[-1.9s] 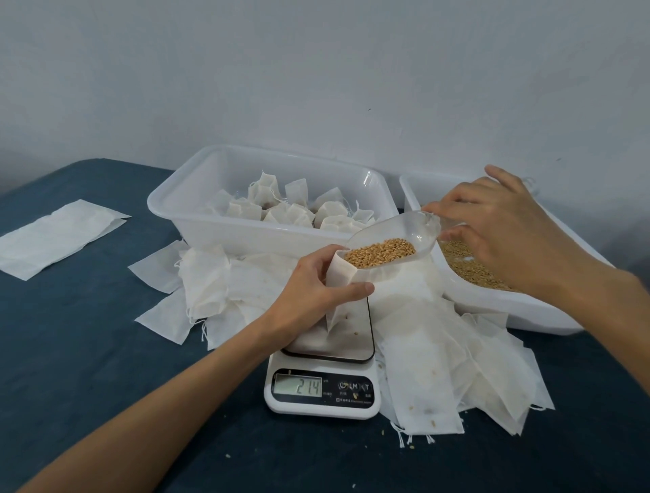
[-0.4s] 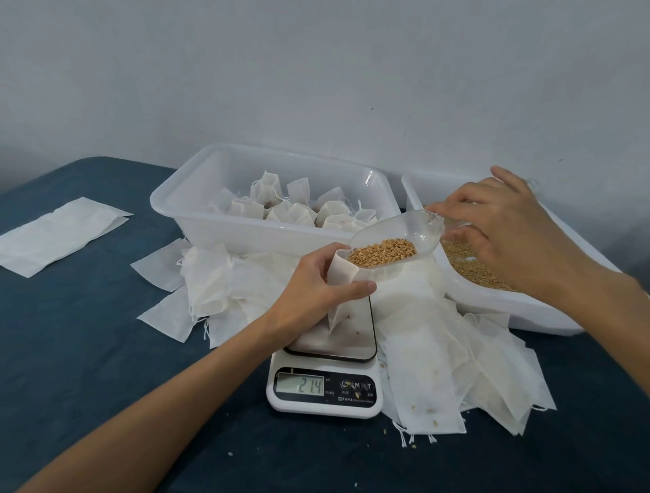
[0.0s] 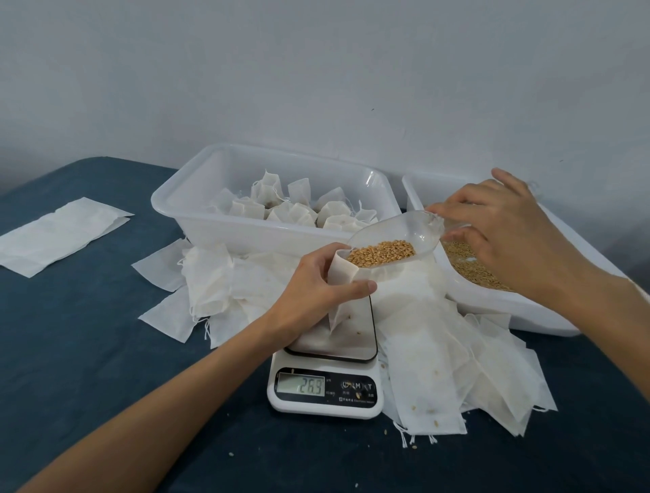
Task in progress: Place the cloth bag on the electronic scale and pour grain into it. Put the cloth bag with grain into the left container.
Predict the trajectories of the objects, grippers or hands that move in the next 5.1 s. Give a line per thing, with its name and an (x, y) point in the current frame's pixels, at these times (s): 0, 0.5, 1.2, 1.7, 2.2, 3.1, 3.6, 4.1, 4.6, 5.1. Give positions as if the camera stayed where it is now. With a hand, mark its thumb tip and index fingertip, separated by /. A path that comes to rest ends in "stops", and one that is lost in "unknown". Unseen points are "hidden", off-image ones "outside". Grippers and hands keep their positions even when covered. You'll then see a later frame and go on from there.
clear plastic scoop: (399, 241) (431, 226) (458, 249) (476, 265) stops
white drawstring cloth bag: (342, 286) (345, 284) (344, 285) (357, 169) (367, 214) stops
white drawstring cloth bag: hidden hidden hidden hidden hidden (387, 276) (368, 257) (364, 259) (373, 261) (371, 265)
left hand: (374, 285)/(366, 263) (372, 281)/(366, 265) (361, 265)/(355, 280) (349, 158)/(346, 169) (352, 205)/(359, 206) (400, 322)/(405, 319) (343, 253)/(349, 249) (331, 255)/(342, 248) (377, 281)/(371, 281) (367, 270)/(368, 273)
right hand: (458, 229)/(435, 211) (457, 248)/(454, 235) (448, 231)/(450, 231) (377, 270)/(376, 278) (391, 264)/(388, 272) (433, 237)/(413, 252) (380, 264)/(384, 239) (386, 270)/(381, 249) (388, 265)/(379, 253) (375, 269)/(388, 269)

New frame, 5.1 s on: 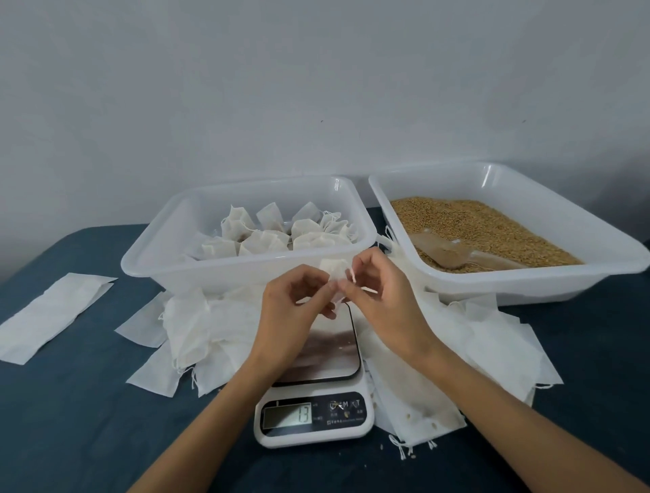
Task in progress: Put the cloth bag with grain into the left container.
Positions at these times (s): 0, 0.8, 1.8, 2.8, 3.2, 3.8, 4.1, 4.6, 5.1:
clear plastic scoop: (449, 251) (449, 251) (449, 251) (449, 251) (449, 251) (448, 251) (447, 251) (447, 250) (477, 235)
white drawstring cloth bag: (335, 278) (337, 274) (335, 267) (335, 271) (338, 294) (328, 310) (323, 298) (315, 293) (309, 290)
left hand: (334, 284)/(334, 287) (324, 273)/(322, 273) (307, 268)/(312, 264) (301, 272)/(308, 262) (349, 303)/(343, 261) (355, 300)/(356, 273) (350, 300)/(344, 278) (348, 290)/(335, 285) (342, 287)/(331, 279)
right hand: (339, 282)/(352, 279) (358, 261)/(355, 262) (353, 268)/(344, 276) (355, 262)/(379, 293) (332, 251)/(345, 290) (290, 254)/(317, 300) (300, 213)/(329, 282) (474, 270)/(481, 260) (520, 221)/(508, 218)

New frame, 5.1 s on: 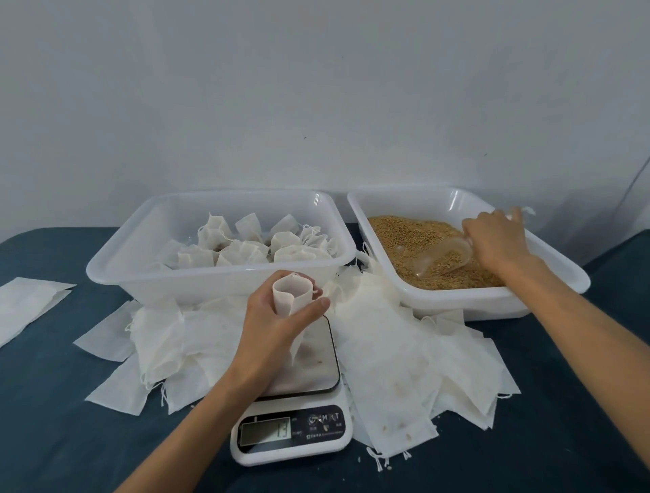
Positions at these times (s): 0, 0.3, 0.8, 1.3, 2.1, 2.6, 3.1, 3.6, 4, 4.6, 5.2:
clear plastic scoop: (447, 255) (424, 266) (425, 244) (351, 247) (334, 257) (336, 256) (334, 257) stops
right hand: (483, 244)/(473, 240) (451, 267)/(440, 260) (451, 262)/(449, 247) (388, 249)/(372, 234) (386, 237)/(363, 220) (390, 236)/(365, 217) (387, 235)/(364, 217) stops

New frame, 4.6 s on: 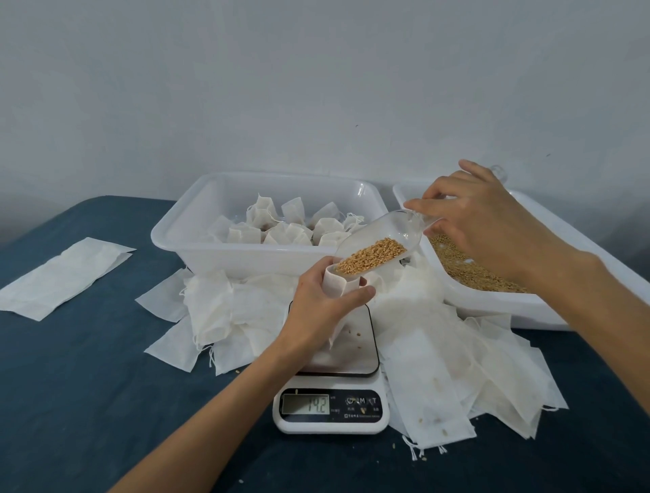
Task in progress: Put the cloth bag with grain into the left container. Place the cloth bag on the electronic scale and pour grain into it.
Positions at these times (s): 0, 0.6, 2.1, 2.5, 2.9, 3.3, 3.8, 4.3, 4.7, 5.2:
clear plastic scoop: (383, 244) (382, 244) (381, 244) (384, 251) (457, 233) (463, 266) stops
white drawstring cloth bag: (339, 292) (338, 292) (338, 292) (339, 292) (338, 291) (342, 292) (310, 243) (238, 209) stops
left hand: (374, 288)/(358, 272) (371, 289)/(357, 271) (369, 289)/(355, 271) (368, 287)/(356, 271) (371, 285)/(357, 270) (373, 288)/(360, 274) (320, 213)/(336, 222) (228, 194)/(231, 200) (275, 186)/(272, 183) (431, 366)/(426, 337)
right hand: (438, 228)/(415, 207) (437, 228)/(415, 206) (433, 228)/(413, 204) (422, 257)/(412, 239) (474, 260)/(483, 247) (485, 275)/(497, 276) (360, 274)/(359, 291) (364, 282)/(360, 298) (415, 242)/(392, 259) (466, 224)/(423, 242)

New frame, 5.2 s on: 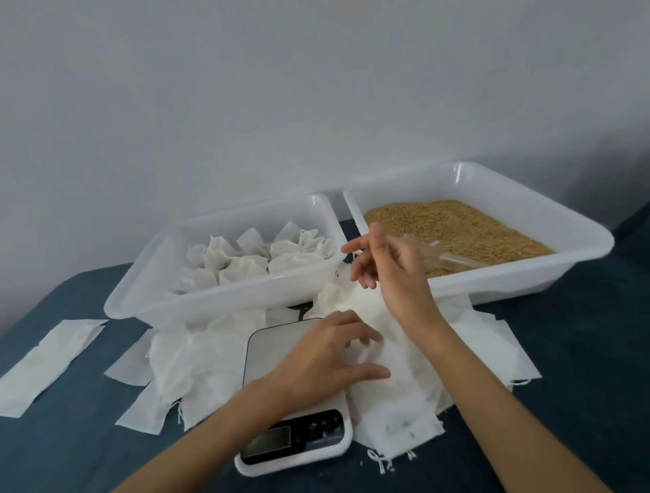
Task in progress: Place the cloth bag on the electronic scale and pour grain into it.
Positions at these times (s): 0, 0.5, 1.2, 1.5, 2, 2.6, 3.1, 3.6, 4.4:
white drawstring cloth bag: (391, 407) (359, 326) (293, 300) (295, 301) (296, 309) (288, 317) (295, 297) (292, 294) (297, 302)
left hand: (388, 370)/(383, 339) (335, 312)/(335, 315) (275, 300)/(271, 293) (313, 315)/(301, 318) (306, 308)/(307, 309) (296, 303)/(299, 299) (288, 306)/(287, 296) (279, 300)/(277, 287) (282, 306)/(282, 298)
right hand: (377, 223)/(347, 250) (361, 232)/(339, 257) (316, 290)/(314, 296) (304, 303)/(319, 313) (304, 305)/(308, 297) (295, 303)/(295, 303) (323, 282)/(329, 281) (320, 276)/(322, 282) (320, 291)/(313, 299)

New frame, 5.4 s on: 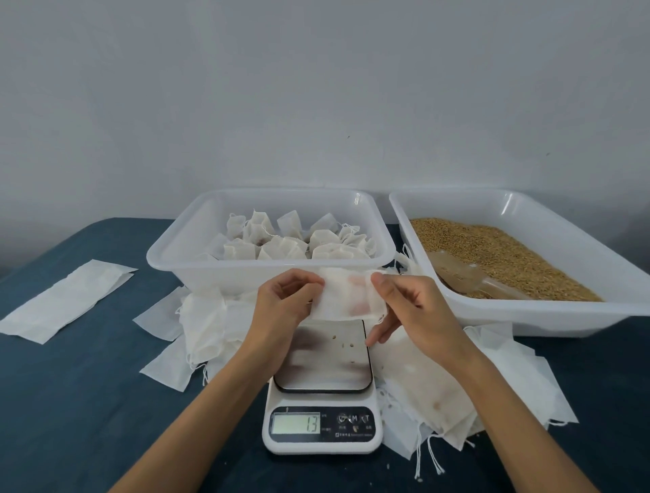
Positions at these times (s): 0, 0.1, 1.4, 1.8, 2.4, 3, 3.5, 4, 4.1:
clear plastic scoop: (463, 275) (463, 275) (463, 275) (463, 275) (463, 275) (461, 261) (441, 236) (476, 233) (469, 228)
white drawstring cloth bag: (347, 295) (350, 301) (341, 293) (339, 305) (323, 298) (341, 278) (330, 284) stops
left hand: (320, 290)/(324, 286) (324, 294)/(327, 296) (349, 299)/(357, 280) (369, 310)/(360, 281) (354, 294)/(339, 291) (368, 282)/(361, 270) (356, 288)/(348, 275) stops
right hand: (374, 277)/(389, 314) (371, 280)/(392, 315) (307, 220)/(336, 299) unknown

